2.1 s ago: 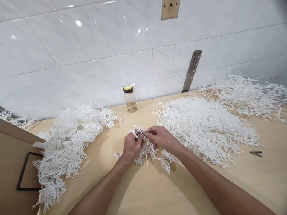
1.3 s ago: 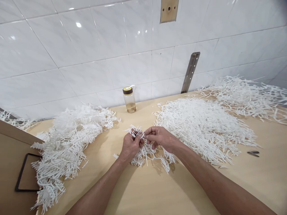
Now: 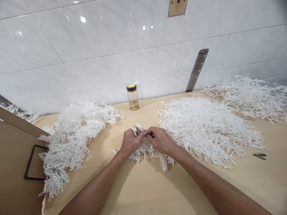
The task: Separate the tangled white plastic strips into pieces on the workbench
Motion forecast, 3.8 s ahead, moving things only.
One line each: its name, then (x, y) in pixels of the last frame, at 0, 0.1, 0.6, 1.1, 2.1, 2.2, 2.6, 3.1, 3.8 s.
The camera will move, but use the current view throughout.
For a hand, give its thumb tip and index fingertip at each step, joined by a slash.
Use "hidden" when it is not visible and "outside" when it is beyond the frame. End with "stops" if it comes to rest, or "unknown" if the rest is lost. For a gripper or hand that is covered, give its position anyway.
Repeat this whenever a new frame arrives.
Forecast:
small tangled bunch of white plastic strips: (143, 147) (143, 147) (142, 149) (141, 149) (141, 147) (140, 147) (141, 147) (137, 144) (141, 147)
left hand: (147, 131)/(144, 137) (147, 132)/(142, 139) (149, 133)/(142, 140) (145, 131)/(140, 139) (144, 132)/(142, 137) (144, 134)/(143, 136) (145, 134)/(142, 138) (139, 126)/(136, 133) (144, 128)/(141, 135)
right hand: (148, 135)/(148, 138) (147, 135)/(148, 139) (148, 137)/(147, 138) (148, 137)/(148, 138) (148, 135)/(148, 137) (147, 135)/(148, 137) (148, 137)/(147, 138) (163, 123)/(161, 122) (146, 132)/(147, 137)

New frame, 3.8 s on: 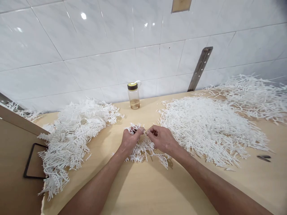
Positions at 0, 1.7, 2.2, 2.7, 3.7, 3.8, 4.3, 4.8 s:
small tangled bunch of white plastic strips: (142, 147) (136, 143) (137, 143) (134, 142) (139, 142) stops
left hand: (145, 127)/(142, 134) (139, 127)/(138, 129) (140, 128)/(138, 128) (140, 127)/(139, 131) (140, 124)/(137, 132) (141, 126)/(138, 133) (139, 124)/(136, 131) (139, 123)/(136, 131)

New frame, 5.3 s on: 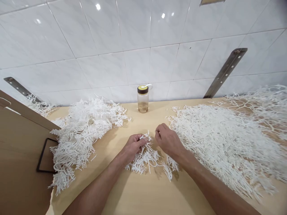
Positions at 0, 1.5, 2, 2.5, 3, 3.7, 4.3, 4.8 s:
right hand: (158, 131)/(156, 135) (152, 132)/(151, 135) (151, 137)/(151, 140) (152, 136)/(151, 140) (157, 134)/(155, 134) (150, 136)/(149, 138) (167, 128)/(164, 128) (150, 137)/(149, 140)

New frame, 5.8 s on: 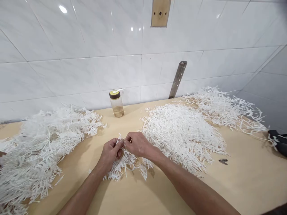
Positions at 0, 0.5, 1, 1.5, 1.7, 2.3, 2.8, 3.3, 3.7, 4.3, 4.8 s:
small tangled bunch of white plastic strips: (123, 161) (119, 163) (121, 164) (121, 163) (121, 164) (119, 165) (117, 164) (118, 165) (119, 164) (117, 167) (119, 164)
left hand: (125, 139)/(122, 146) (123, 140)/(120, 147) (121, 142)/(120, 147) (122, 142)/(121, 148) (122, 142)/(121, 148) (120, 140)/(117, 147) (117, 141)/(117, 146) (120, 143)/(120, 148) (120, 143)/(119, 148) (120, 140)/(117, 146) (124, 145)/(121, 151)
right hand: (127, 142)/(128, 145) (127, 151)/(127, 153) (144, 131)/(145, 135) (123, 145)/(125, 149) (123, 146)/(125, 149) (121, 147)/(123, 151) (133, 139)/(133, 142) (131, 138)/(133, 141) (122, 147)/(124, 151) (121, 155)/(124, 161) (146, 128)/(146, 132)

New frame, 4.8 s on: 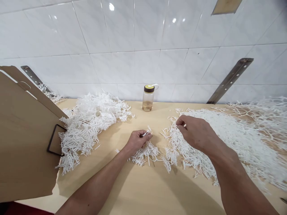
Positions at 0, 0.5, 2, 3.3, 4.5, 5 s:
left hand: (154, 135)/(149, 139) (158, 142)/(155, 145) (152, 132)/(146, 137) (155, 138)/(151, 140) (154, 137)/(149, 141) (152, 133)/(146, 136)
right hand: (180, 125)/(179, 129) (160, 135)/(154, 137) (154, 136)/(155, 141) (154, 138)/(157, 142) (154, 140)/(155, 141) (151, 139)/(153, 142)

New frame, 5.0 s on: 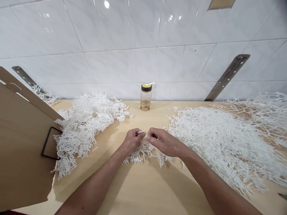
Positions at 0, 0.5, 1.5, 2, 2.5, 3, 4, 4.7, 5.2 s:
small tangled bunch of white plastic strips: (142, 150) (143, 150) (142, 150) (144, 152) (146, 154) (146, 154) (145, 149) stops
left hand: (149, 133)/(144, 136) (151, 133)/(146, 138) (149, 133)/(146, 130) (153, 136)/(148, 131) (151, 138)/(147, 130) (150, 138)/(151, 136) (147, 130)/(145, 134) (148, 131)/(148, 136) (148, 133)/(148, 137)
right hand: (148, 139)/(151, 142) (156, 132)/(154, 129) (159, 135)/(159, 139) (157, 128)/(156, 129) (154, 134)/(153, 135) (152, 133)/(152, 133) (150, 131)/(150, 135) (149, 133)/(149, 135) (152, 134)/(150, 136)

